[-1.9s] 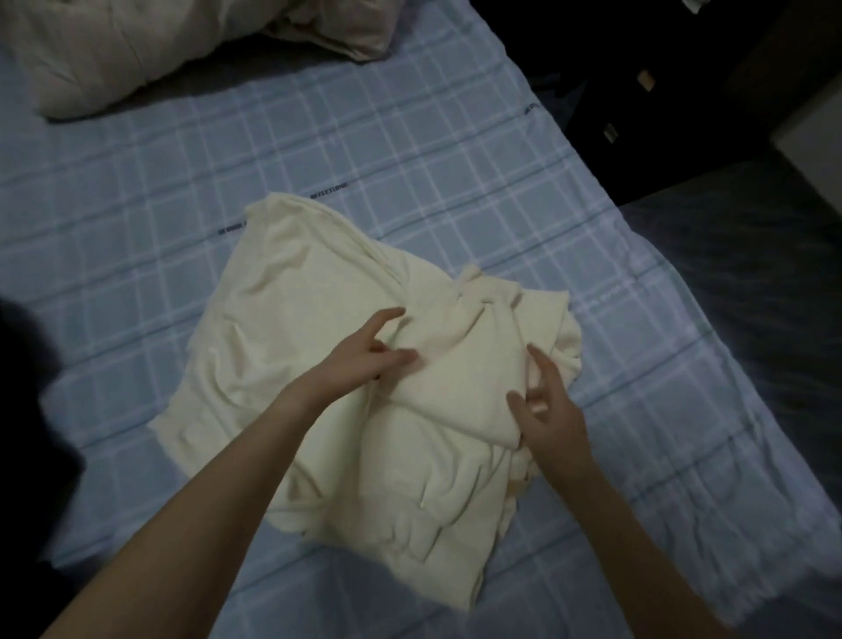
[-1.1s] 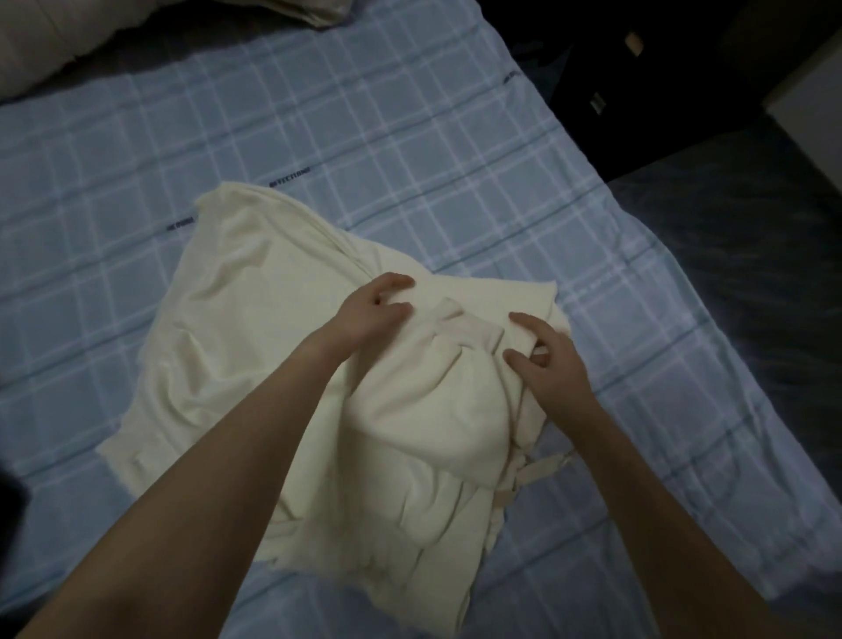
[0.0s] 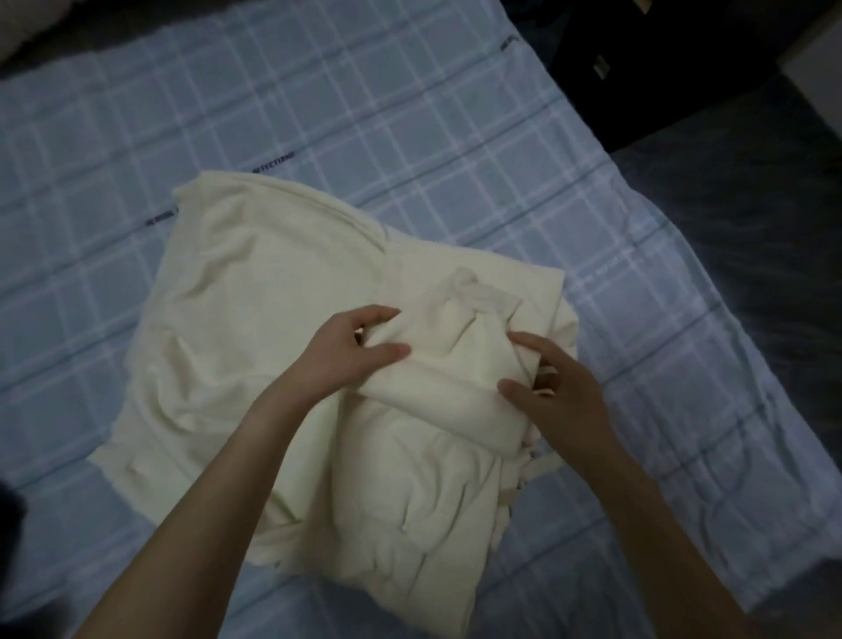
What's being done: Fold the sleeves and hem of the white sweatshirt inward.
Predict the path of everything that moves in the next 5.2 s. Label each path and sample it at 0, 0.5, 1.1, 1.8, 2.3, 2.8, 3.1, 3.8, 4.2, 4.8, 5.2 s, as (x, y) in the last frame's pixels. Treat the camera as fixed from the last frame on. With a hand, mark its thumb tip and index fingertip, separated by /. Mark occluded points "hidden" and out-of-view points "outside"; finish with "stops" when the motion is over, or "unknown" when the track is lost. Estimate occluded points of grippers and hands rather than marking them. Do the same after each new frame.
cream-white sweatshirt with red lettering: (345, 389) (339, 395) (341, 378) (340, 384) (342, 397) (309, 379) (288, 388) (275, 412) (356, 451) (426, 447) (430, 450)
left hand: (411, 346)/(404, 320) (412, 308)/(394, 295) (438, 340)/(440, 301) (404, 372)/(408, 331) (208, 429)/(196, 394) (97, 451)/(45, 438) (126, 421)/(102, 398) (60, 451)/(86, 425) (215, 499)/(243, 447) (456, 536)/(466, 497) (445, 489)/(455, 454)
right hand: (499, 385)/(510, 338) (519, 338)/(530, 327) (461, 349)/(474, 310) (424, 390)/(434, 344) (358, 393)/(359, 344) (153, 339)/(126, 325) (136, 362)/(108, 348) (177, 326)/(171, 355) (356, 318)/(326, 349) (520, 382)/(500, 412) (473, 373)/(460, 319)

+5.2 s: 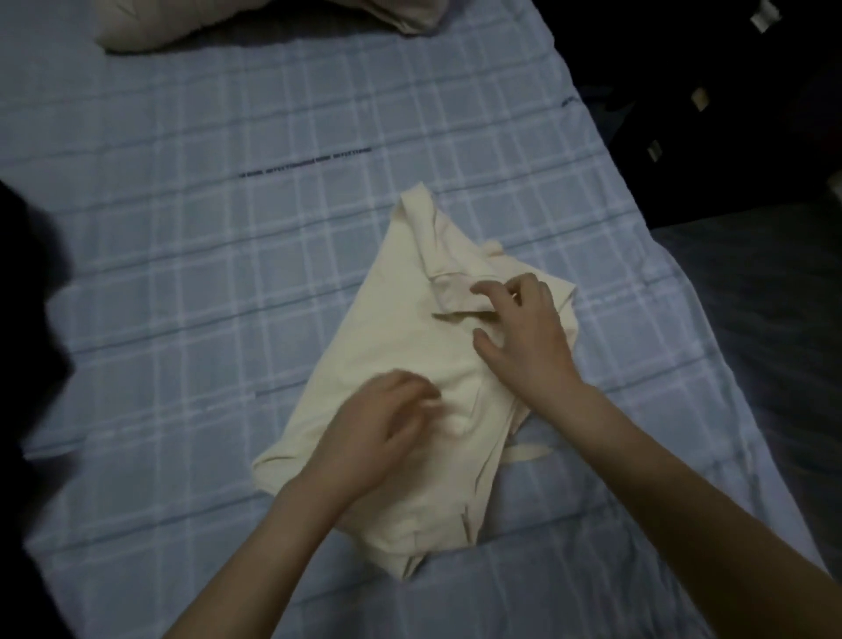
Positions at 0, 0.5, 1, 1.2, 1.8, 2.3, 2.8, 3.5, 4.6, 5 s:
cream-white sweatshirt with red lettering: (421, 382) (420, 376) (430, 369) (428, 368) (418, 377) (421, 371) (434, 370) (447, 360) (420, 408) (413, 418)
left hand: (426, 407)/(441, 390) (429, 414)/(441, 376) (446, 423)/(456, 386) (448, 421)/(458, 383) (508, 431)/(512, 366) (494, 403)/(505, 394) (517, 397)/(523, 371) (335, 454)/(335, 411) (310, 526)/(325, 484) (330, 478)/(350, 438)
right hand: (473, 333)/(473, 284) (561, 273)/(555, 278) (572, 285)/(573, 276) (571, 286)/(585, 270) (551, 273)/(553, 295) (564, 293)/(571, 307) (609, 303)/(614, 300) (417, 429)/(421, 380) (451, 630)/(484, 601) (439, 529)/(480, 481)

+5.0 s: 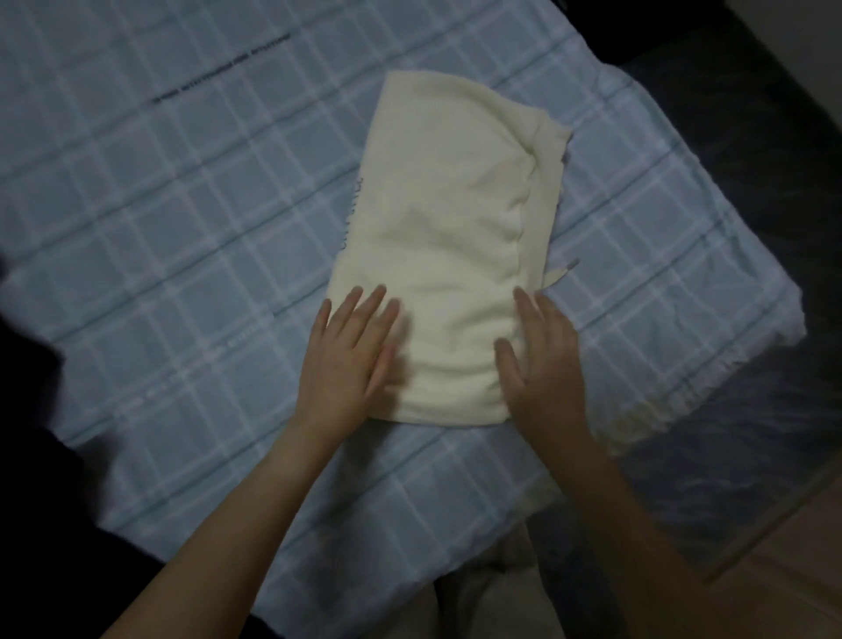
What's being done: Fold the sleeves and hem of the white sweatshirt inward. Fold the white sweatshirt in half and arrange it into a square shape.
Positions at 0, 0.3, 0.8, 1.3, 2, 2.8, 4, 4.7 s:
cream-white sweatshirt with red lettering: (447, 257) (441, 251) (439, 250) (457, 308) (462, 217) (459, 194) (452, 214) (483, 269)
left hand: (387, 340)/(391, 303) (392, 335)/(385, 294) (359, 375)/(337, 322) (404, 489)/(383, 420) (397, 238)/(363, 211) (417, 193)/(401, 160) (397, 207)/(381, 175) (422, 259)/(388, 232)
right hand: (504, 339)/(525, 293) (446, 318)/(460, 281) (463, 388)/(495, 321) (525, 479)/(534, 403) (525, 223)/(547, 179) (491, 170)/(485, 128) (476, 183)/(470, 149) (546, 248)/(546, 229)

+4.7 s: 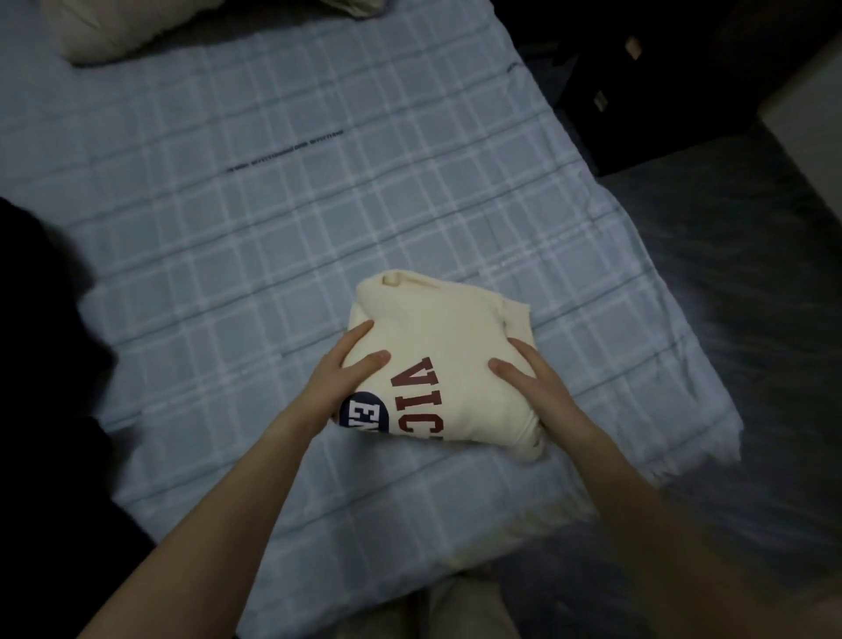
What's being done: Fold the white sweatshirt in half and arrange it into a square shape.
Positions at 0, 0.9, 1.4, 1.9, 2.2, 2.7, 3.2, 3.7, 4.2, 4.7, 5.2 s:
cream-white sweatshirt with red lettering: (441, 362) (565, 423) outside (742, 326) (658, 178) (521, 197) (516, 199) (517, 181) stops
left hand: (390, 350)/(373, 319) outside/(344, 365) outside outside/(736, 265) (684, 141)/(620, 95) (510, 186)/(484, 168) (505, 195)/(476, 182) (574, 132)/(548, 102) outside outside/(840, 552) outside

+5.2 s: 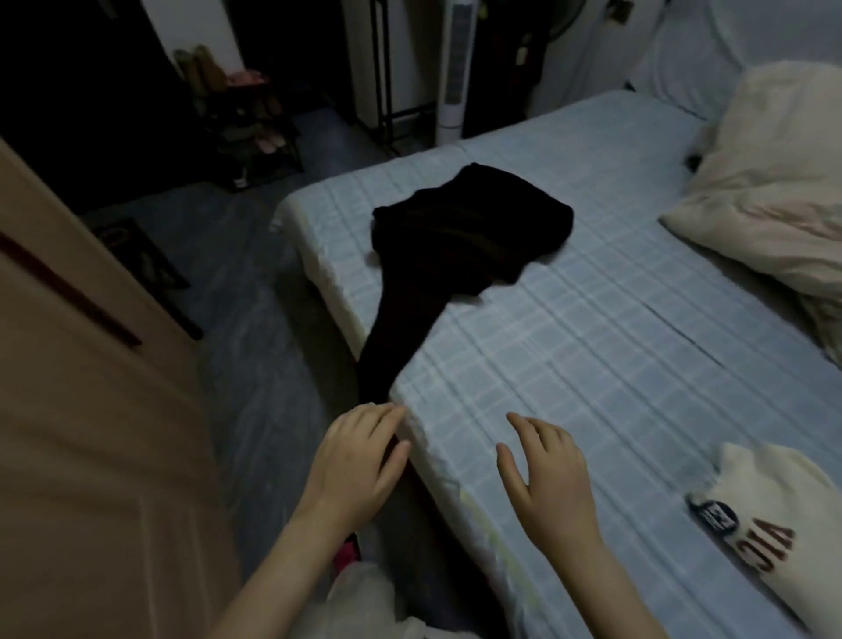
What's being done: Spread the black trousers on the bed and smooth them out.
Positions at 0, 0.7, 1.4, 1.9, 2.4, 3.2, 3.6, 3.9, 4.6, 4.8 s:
black trousers with R patch: (428, 274) (428, 274) (428, 274) (428, 274) (428, 274) (422, 305) (434, 260) (447, 212) (409, 237) (408, 235)
left hand: (405, 440)/(402, 412) (292, 235)/(301, 230) (349, 153)/(361, 157) (376, 147)/(393, 151) (438, 196)/(454, 188) (453, 244)/(477, 236) (468, 198)/(494, 192) (454, 118)/(477, 102) (404, 130)/(412, 129) (403, 128)/(407, 122)
right hand: (504, 446)/(509, 422) (357, 238)/(372, 234) (384, 170)/(400, 177) (387, 165)/(405, 171) (443, 214)/(462, 217) (463, 263)/(479, 265) (474, 187)/(492, 178) (453, 122)/(487, 115) (398, 157)/(422, 140) (401, 156)/(414, 158)

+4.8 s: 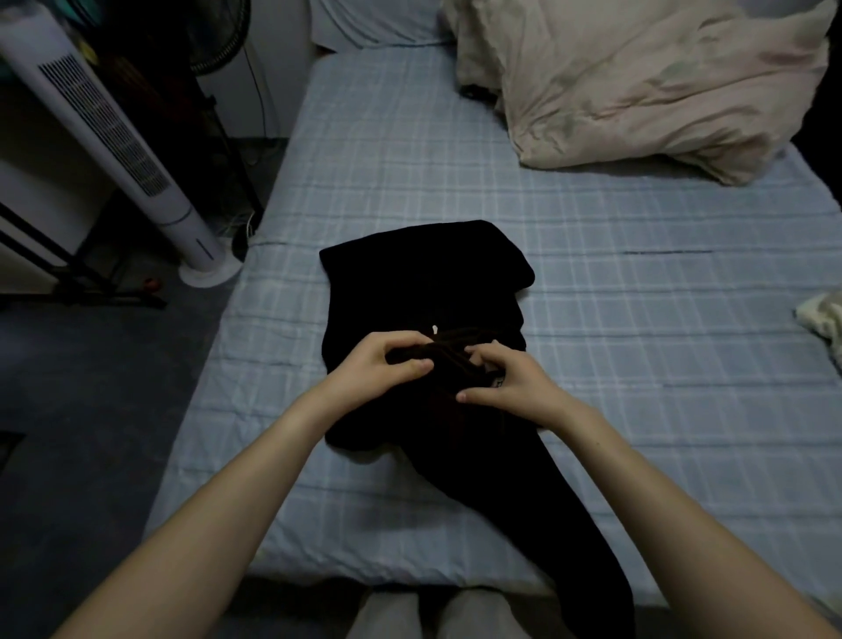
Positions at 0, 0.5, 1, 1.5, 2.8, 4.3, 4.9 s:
black trousers with R patch: (467, 435) (461, 403) (484, 401) (484, 445) (815, 550) (709, 308) (639, 369)
left hand: (431, 362)/(443, 353) (371, 262)/(381, 251) (377, 254)/(385, 244) (356, 330)/(356, 324) (671, 390)/(717, 316) (647, 231)/(645, 208) (658, 371)/(648, 349)
right hand: (457, 396)/(469, 375) (520, 347)/(536, 332) (594, 349)/(605, 350) (597, 414)/(576, 421) outside (789, 211)/(778, 187) (687, 372)/(679, 347)

